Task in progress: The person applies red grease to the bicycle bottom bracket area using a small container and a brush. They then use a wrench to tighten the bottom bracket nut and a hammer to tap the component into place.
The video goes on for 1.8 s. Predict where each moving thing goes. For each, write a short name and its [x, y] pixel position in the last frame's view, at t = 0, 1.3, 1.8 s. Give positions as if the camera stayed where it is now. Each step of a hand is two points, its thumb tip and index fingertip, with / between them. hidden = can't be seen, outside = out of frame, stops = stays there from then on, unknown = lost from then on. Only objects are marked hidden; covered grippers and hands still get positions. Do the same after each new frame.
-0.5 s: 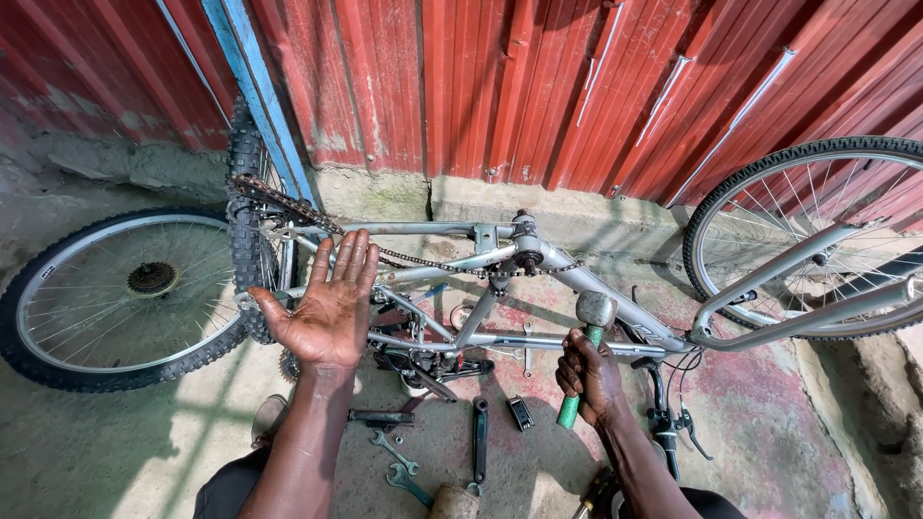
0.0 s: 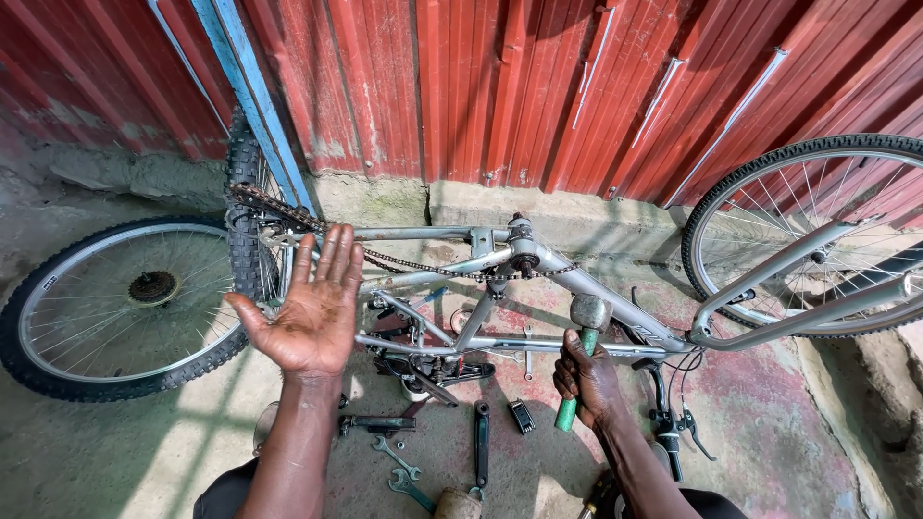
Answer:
left hand: [225, 298]/[303, 237] [238, 301]/[311, 253] [249, 300]/[319, 262]

